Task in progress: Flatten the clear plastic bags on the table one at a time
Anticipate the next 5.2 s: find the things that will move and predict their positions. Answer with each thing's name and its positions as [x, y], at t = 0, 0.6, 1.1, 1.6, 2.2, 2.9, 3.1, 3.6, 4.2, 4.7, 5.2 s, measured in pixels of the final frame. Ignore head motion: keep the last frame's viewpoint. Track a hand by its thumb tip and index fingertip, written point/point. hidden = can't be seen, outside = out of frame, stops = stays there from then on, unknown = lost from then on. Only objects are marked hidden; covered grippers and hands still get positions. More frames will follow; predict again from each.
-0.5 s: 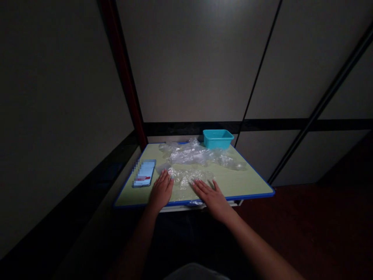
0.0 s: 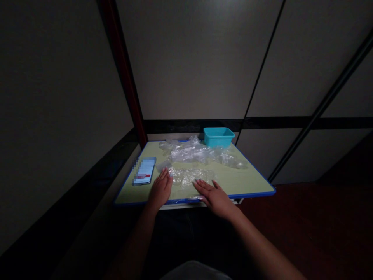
clear plastic bag: [186, 182] [184, 161] [193, 153] [203, 171] [201, 178] [212, 165] [215, 152] [198, 177] [197, 183] stops
left hand: [170, 177]/[171, 170] [162, 178]/[164, 171] [185, 164]/[186, 165] [191, 164]/[193, 165] [184, 164]/[191, 162] [169, 163]/[179, 162] [163, 164]/[175, 162] [161, 167]/[170, 163] [202, 195]/[199, 179] [189, 183]/[189, 176] [194, 187]/[194, 194]
right hand: [201, 197]/[193, 183] [199, 161]/[201, 166] [211, 141]/[201, 148] [217, 155]/[206, 161] [218, 162]/[207, 167] [230, 151]/[217, 152] [226, 151]/[218, 143] [193, 195]/[191, 181] [203, 200]/[206, 173] stops

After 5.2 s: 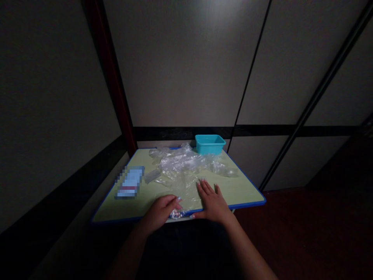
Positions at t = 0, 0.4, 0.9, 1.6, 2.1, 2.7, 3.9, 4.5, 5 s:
left hand: [181, 200]/[182, 208] [210, 200]/[212, 188] [206, 191]/[205, 182] [191, 191]/[188, 179] [186, 192]/[184, 180] [188, 192]/[183, 180] [186, 185]/[183, 176] [201, 194]/[201, 182] [201, 192]/[197, 182]
right hand: [193, 216]/[198, 183] [193, 225]/[196, 190] [195, 226]/[198, 192] [198, 231]/[197, 192] [186, 192]/[189, 178] [192, 194]/[197, 177] [191, 202]/[199, 179] [195, 200]/[199, 180] [194, 200]/[199, 179]

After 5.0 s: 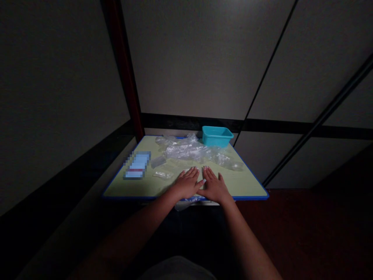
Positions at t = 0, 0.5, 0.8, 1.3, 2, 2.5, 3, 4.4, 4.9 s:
left hand: [204, 181]/[200, 171] [185, 176]/[183, 167] [181, 179]/[179, 168] [212, 185]/[208, 171] [180, 172]/[179, 164] [179, 171]/[179, 163] [178, 171]/[179, 163] [191, 174]/[188, 165] [184, 170]/[184, 163]
right hand: [197, 187]/[203, 168] [194, 189]/[203, 168] [194, 189]/[203, 168] [201, 187]/[202, 171] [193, 188]/[202, 168] [193, 178]/[196, 165] [189, 178]/[192, 167] [196, 181]/[202, 167] [196, 181]/[202, 167]

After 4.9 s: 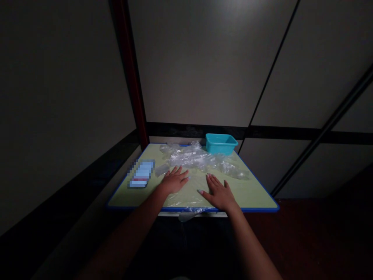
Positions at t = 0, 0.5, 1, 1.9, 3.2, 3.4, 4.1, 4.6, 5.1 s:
left hand: [188, 179]/[188, 171] [211, 194]/[207, 180] [215, 192]/[208, 182] [183, 197]/[181, 181] [181, 201]/[185, 185] [182, 200]/[184, 186] unknown
right hand: [201, 191]/[207, 175] [203, 194]/[208, 175] [209, 194]/[210, 173] [203, 193]/[209, 174] [204, 200]/[203, 181] [201, 187]/[201, 173] [181, 174]/[187, 173] [183, 163]/[184, 160] [195, 180]/[197, 165]

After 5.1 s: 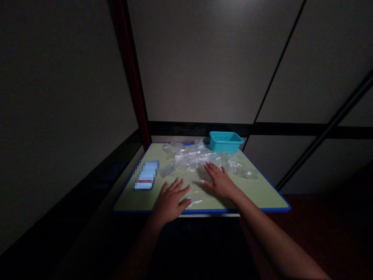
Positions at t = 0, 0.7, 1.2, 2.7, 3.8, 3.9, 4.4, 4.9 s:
left hand: [191, 200]/[191, 187] [233, 201]/[223, 182] [235, 196]/[220, 178] [206, 203]/[195, 188] unknown
right hand: [203, 181]/[203, 165] [215, 205]/[212, 182] [218, 203]/[211, 182] unknown

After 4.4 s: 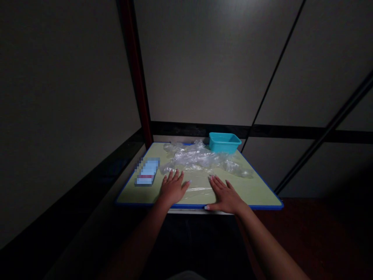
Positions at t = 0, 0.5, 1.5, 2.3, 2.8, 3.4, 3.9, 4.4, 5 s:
clear plastic bag: [195, 185] [188, 183] [193, 186] [190, 193] [189, 194] [191, 194] [191, 193] [192, 185] [198, 180]
left hand: [189, 183]/[183, 173] [188, 185]/[187, 175] [189, 186]/[187, 174] [176, 199]/[175, 180] [169, 209]/[176, 191] [170, 209]/[176, 194] [170, 208]/[175, 199] [183, 205]/[183, 184] [184, 186]/[190, 170]
right hand: [207, 208]/[210, 177] [189, 185]/[191, 173] [203, 187]/[205, 174] [210, 216]/[209, 186] [216, 209]/[207, 198] [216, 209]/[209, 197] [217, 210]/[209, 204] [215, 182]/[211, 181] [220, 173]/[216, 172]

